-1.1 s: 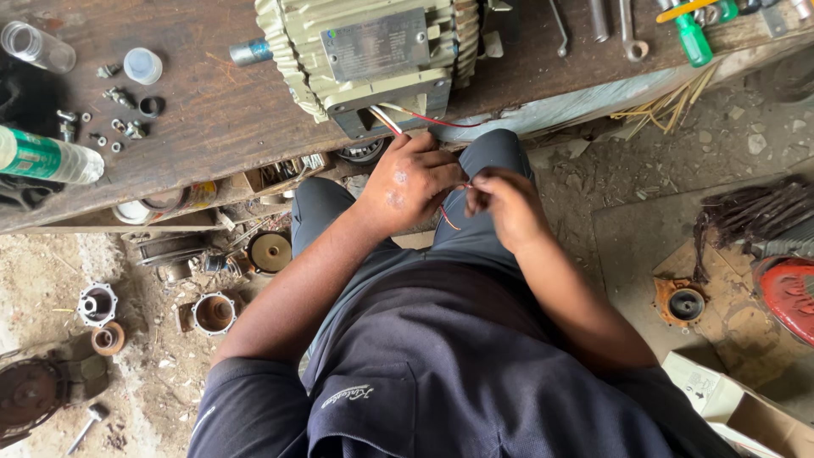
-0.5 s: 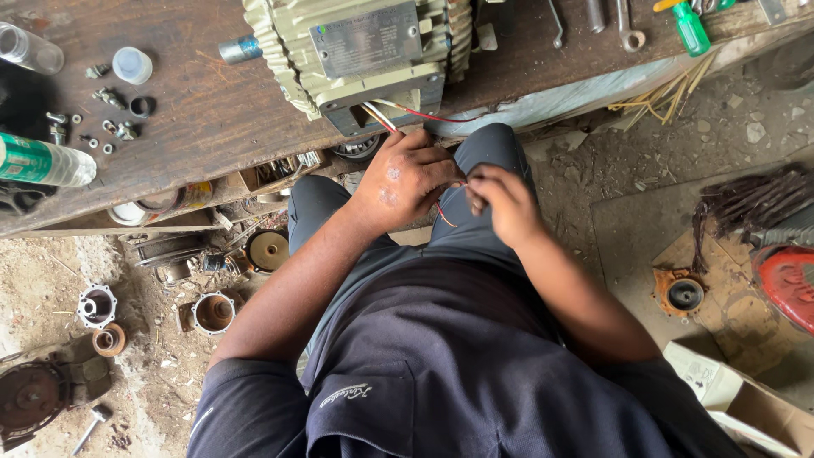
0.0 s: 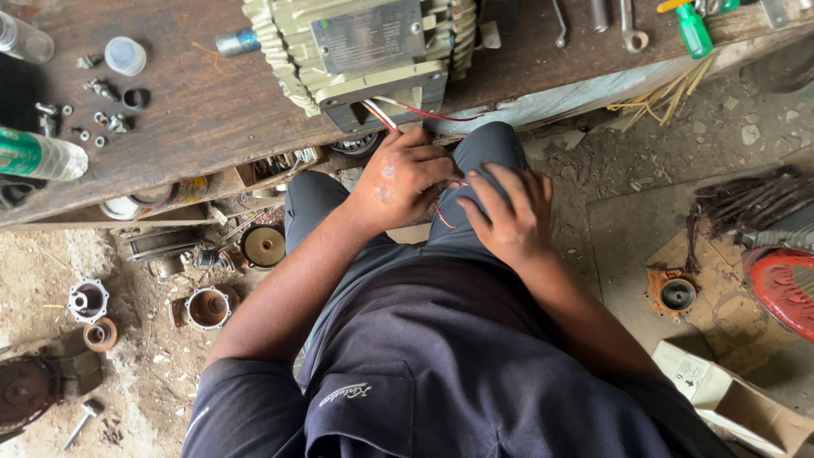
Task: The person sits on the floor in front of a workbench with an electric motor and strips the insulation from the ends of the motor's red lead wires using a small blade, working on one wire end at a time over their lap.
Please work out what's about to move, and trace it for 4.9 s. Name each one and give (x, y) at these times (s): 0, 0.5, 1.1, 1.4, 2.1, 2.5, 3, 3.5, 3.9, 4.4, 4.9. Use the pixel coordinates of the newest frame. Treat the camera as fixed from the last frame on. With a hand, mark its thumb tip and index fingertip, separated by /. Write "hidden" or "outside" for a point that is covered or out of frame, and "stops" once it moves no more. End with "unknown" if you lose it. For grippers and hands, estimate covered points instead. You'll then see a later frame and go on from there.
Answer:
red motor lead wire: (436, 116) (436, 116) (436, 116) (436, 116) (436, 116) (436, 116) (456, 131) (476, 145) (469, 144) (471, 162) (472, 165)
left hand: (453, 190)/(453, 177) (439, 195)/(450, 179) (441, 192)/(448, 182) (446, 191)/(451, 179) (444, 195)/(448, 181) (441, 195)/(451, 183) (481, 150)/(483, 118) (459, 149)/(464, 142) (465, 153)/(474, 144) (456, 170)/(469, 157) (468, 168)/(471, 156)
right hand: (463, 197)/(474, 172) (472, 185)/(468, 197) (479, 180)/(469, 192) (467, 199)/(479, 169) (484, 181)/(477, 194) (464, 196)/(472, 196) (489, 166)/(473, 166) (498, 175)/(525, 152) (473, 149)/(479, 142) (490, 160)/(481, 163) (479, 170)/(487, 161)

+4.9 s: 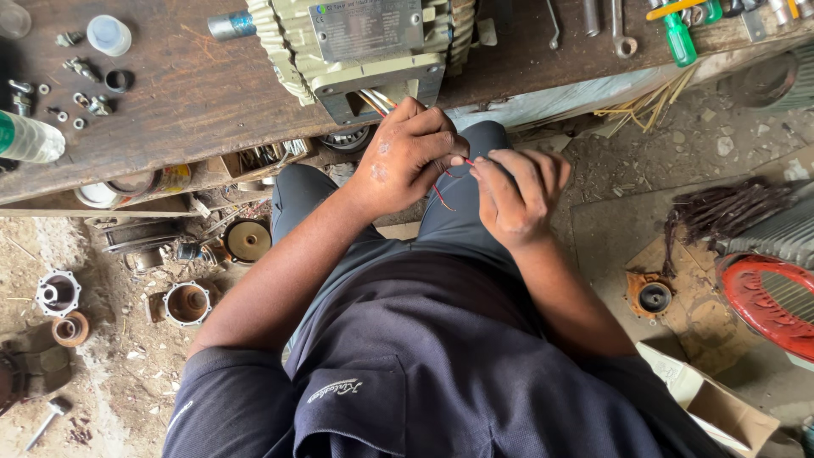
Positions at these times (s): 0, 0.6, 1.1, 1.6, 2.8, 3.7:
right hand: (472, 166)/(480, 157) (492, 164)/(492, 151) (471, 172)/(477, 166) (465, 186)/(494, 154) (477, 174)/(473, 170) (488, 181)/(482, 192)

